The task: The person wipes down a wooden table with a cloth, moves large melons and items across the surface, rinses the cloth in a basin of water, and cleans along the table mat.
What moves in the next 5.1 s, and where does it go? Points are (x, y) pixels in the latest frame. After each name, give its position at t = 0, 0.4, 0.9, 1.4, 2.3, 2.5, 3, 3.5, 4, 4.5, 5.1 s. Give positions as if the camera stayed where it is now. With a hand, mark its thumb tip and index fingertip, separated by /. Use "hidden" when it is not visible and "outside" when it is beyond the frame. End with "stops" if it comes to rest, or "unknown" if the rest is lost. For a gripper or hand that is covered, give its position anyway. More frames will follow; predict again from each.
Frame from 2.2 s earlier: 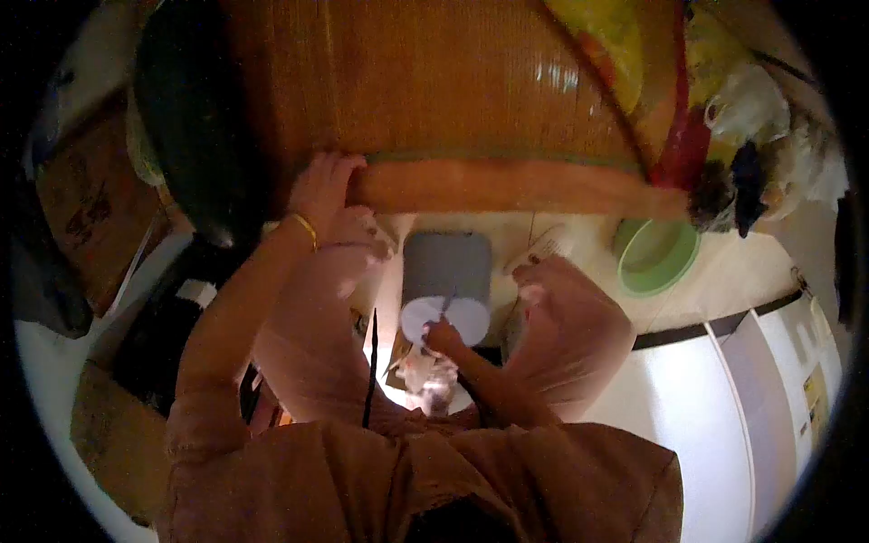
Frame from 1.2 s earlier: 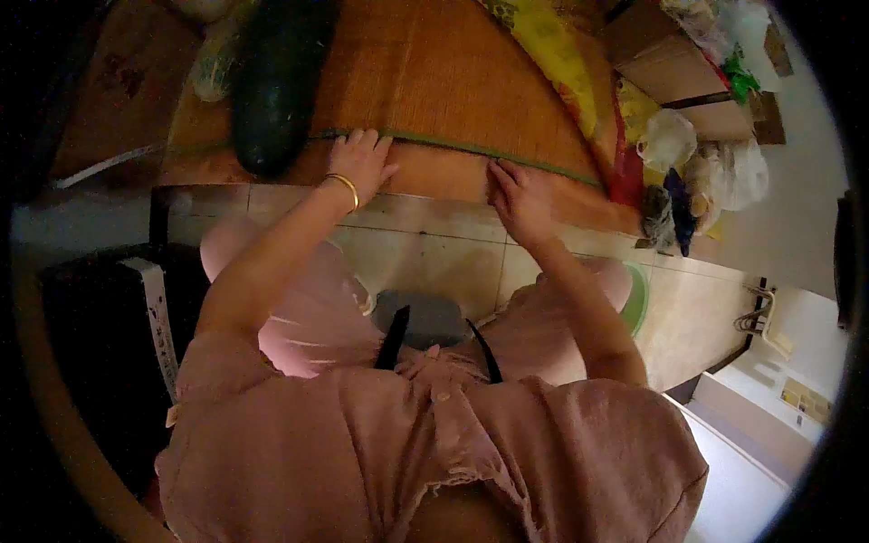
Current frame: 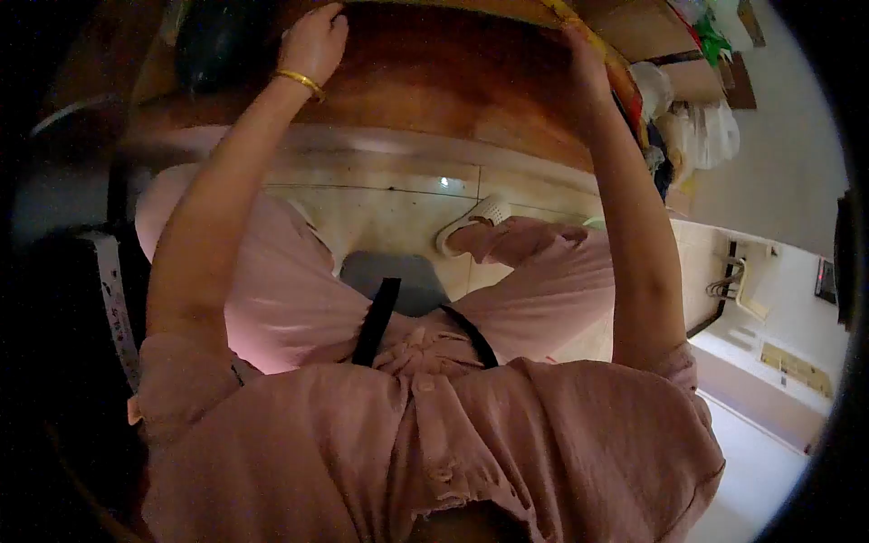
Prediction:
green-edged bamboo mat: hidden hidden outside outside outside outside outside outside outside outside (490, 6)
gray-green cleaning cloth: (635, 171) (635, 171) (635, 171) (635, 171) (635, 171) (635, 171) (635, 171) (641, 170) (445, 83) (499, 104) (544, 125)
yellow and red plastic sheet: (604, 61) outside outside outside outside (590, 29) (558, 16) stops
left hand: (343, 17)/(334, 5) outside outside unknown
right hand: (564, 25)/(537, 27) (586, 11)/(538, 14) (594, 12)/(550, 9) unknown

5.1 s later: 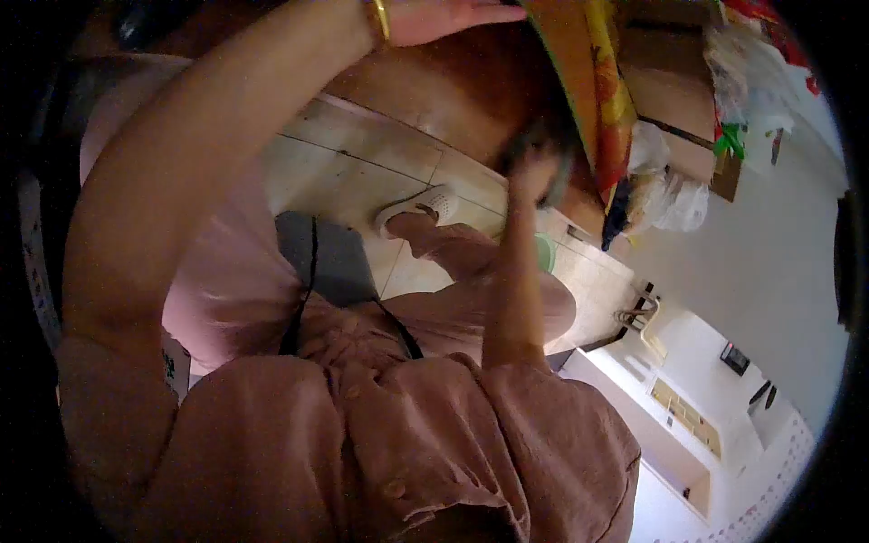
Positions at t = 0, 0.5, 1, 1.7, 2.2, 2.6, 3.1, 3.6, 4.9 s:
green-edged bamboo mat: (568, 34) outside outside outside outside outside outside outside outside
gray-green cleaning cloth: (539, 156) hidden hidden hidden (501, 106) (300, 9) (292, 9) (284, 8) (293, 44)
left hand: outside outside (449, 9)/(440, 21) outside/(432, 28) (464, 15)/(385, 23) (450, 17)/(388, 18) outside (191, 49)/(193, 38) unknown
right hand: (525, 143)/(542, 138) (479, 24)/(489, 14) (459, 70)/(473, 58) (315, 46)/(324, 25) (486, 108)/(507, 95) (305, 36)/(315, 21) (300, 2)/outside (293, 7)/outside (311, 85)/(305, 47)

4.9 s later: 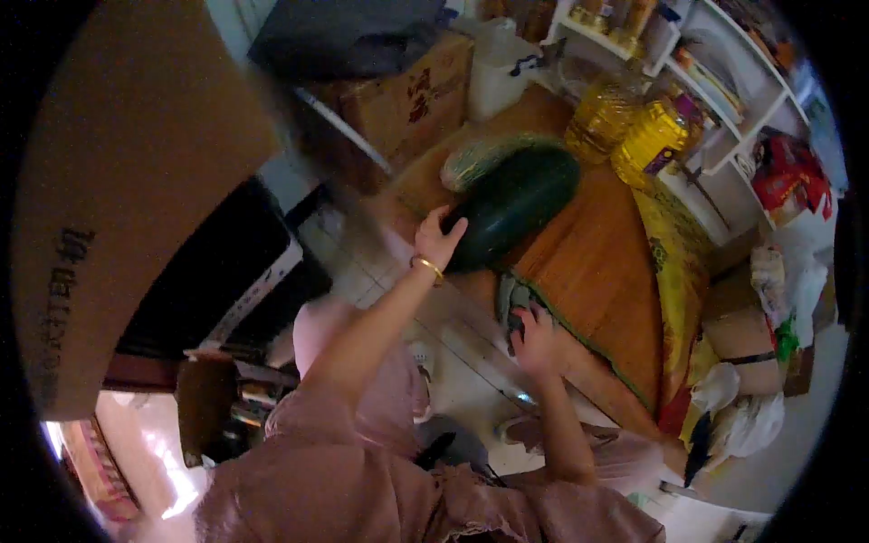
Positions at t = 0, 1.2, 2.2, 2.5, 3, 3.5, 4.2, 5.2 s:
small printed packet: hidden (707, 297) (718, 271) (754, 294) (789, 281) (776, 279) stops
left hand: (465, 221)/(445, 209) (466, 211)/(446, 194) (475, 216)/(454, 187) (457, 212)/(442, 190) (480, 218)/(463, 195) (484, 220)/(459, 195) (489, 221)/(466, 199) (474, 217)/(458, 195)
right hand: (520, 331)/(523, 311) (633, 326)/(634, 323) (720, 298)/(713, 297) (751, 324)/(747, 323) (794, 310)/(786, 305) (781, 311)/(782, 303) (560, 231)/(546, 237) (556, 325)/(569, 296)

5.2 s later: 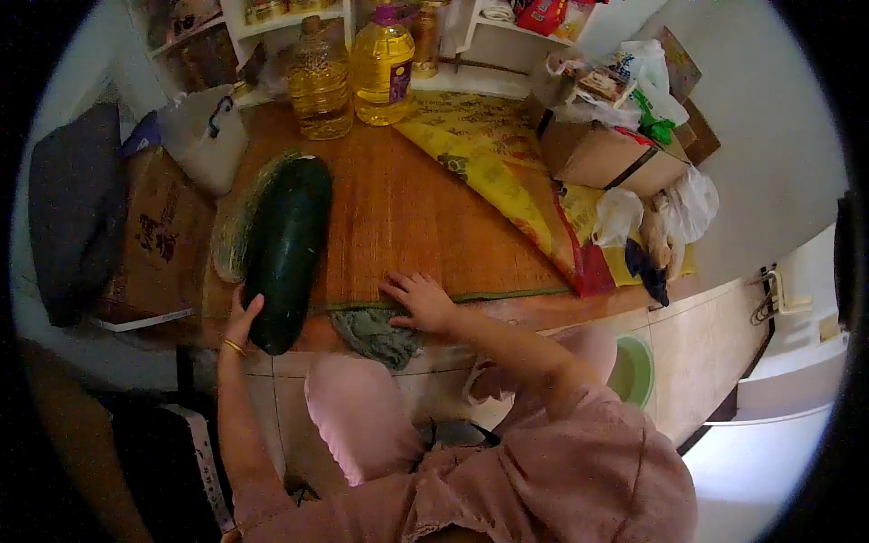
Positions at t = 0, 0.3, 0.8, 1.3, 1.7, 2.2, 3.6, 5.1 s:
large dark green winter melon: (288, 251) (288, 251) (245, 293) (233, 384) (235, 457) (284, 526) (339, 502) outside
left hand: (260, 296)/(244, 281) (257, 296)/(243, 282) (279, 306)/(246, 290) (244, 346)/(273, 336) (246, 429)/(265, 409) (280, 513)/(292, 497) (369, 534)/(369, 529) (191, 329)/(187, 320)
right hand: (396, 317)/(387, 285) (372, 296)/(377, 274) (280, 267)/(299, 265) (267, 303)/(277, 312) (263, 387)/(269, 381) (272, 482)/(280, 484) (244, 429)/(233, 407) (239, 301)/(231, 276)

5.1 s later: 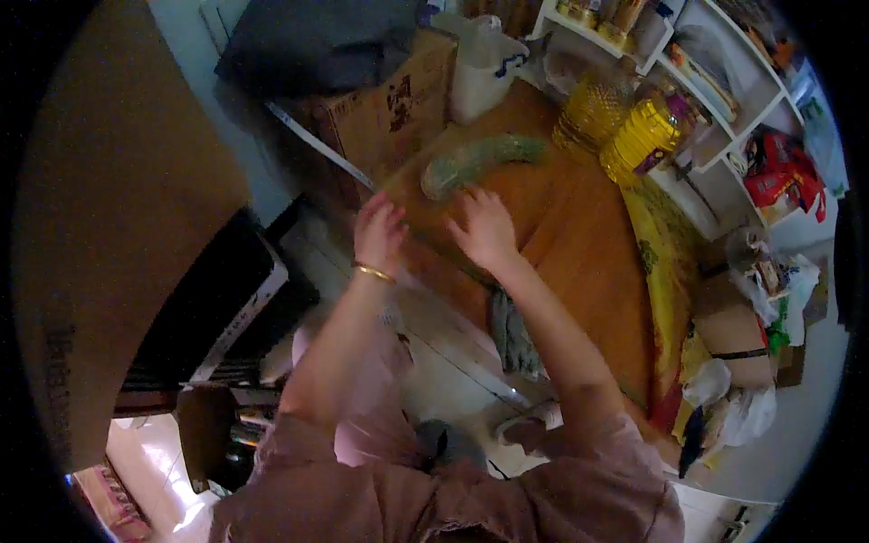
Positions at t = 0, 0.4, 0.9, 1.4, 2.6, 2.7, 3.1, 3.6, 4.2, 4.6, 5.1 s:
striped long-necked squash: (475, 160) (493, 156) (557, 237) (547, 231) (545, 329) (584, 367) outside outside (514, 530) (507, 527) outside
left hand: (386, 205)/(381, 194) (391, 194)/(389, 184) (397, 191)/(397, 181) (397, 191)/(402, 181) (418, 190)/(422, 185) (425, 193)/(430, 191) (443, 202)/(447, 208) (461, 203)/(462, 212) (489, 263)/(490, 248) (503, 305)/(505, 295) (556, 363)/(555, 350)
right hand: (452, 222)/(461, 197) (422, 189)/(433, 174) (548, 234)/(575, 227) (546, 224)/(561, 216) (568, 306)/(545, 302) (605, 343)/(579, 334) (712, 525)/(717, 494) outside (527, 538)/(518, 529) (515, 524)/(513, 533) (668, 491)/(671, 482)

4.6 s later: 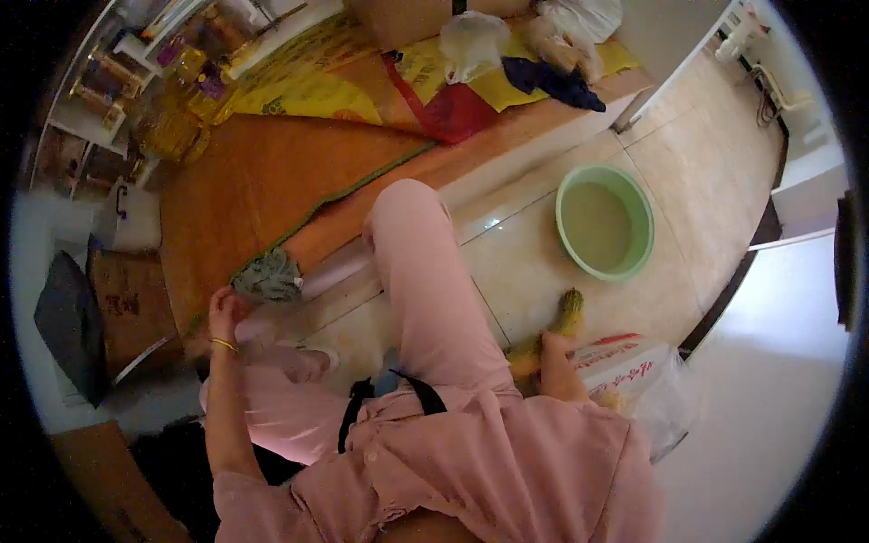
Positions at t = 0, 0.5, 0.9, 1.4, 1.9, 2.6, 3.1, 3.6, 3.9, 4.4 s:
green-edged bamboo mat: (258, 183) (258, 183) (261, 189) (262, 177) (246, 154) (231, 145) (243, 148) (255, 152) (241, 161) (250, 157)
gray-green cleaning cloth: (269, 277) (269, 277) (269, 277) (269, 277) (269, 277) (269, 277) (269, 277) (296, 195) (493, 122) (499, 118)
left hand: (229, 295)/(229, 288) (273, 272)/(271, 264) (288, 231)/(298, 228) (280, 213)/(309, 213) (232, 184)/(243, 177) (226, 178)/(237, 174) (219, 182)/(243, 186) (204, 185)/(222, 177) (200, 189)/(217, 181) (198, 191)/(212, 182)
right hand: (553, 329)/(570, 333) (526, 163)/(524, 150) (374, 167)/(379, 174) (361, 110)/(363, 119) (348, 87)/(346, 95) (363, 86)/(383, 85) (288, 259)/(292, 243) (309, 166)/(308, 153) (492, 95)/(496, 82) (492, 80)/(497, 66)

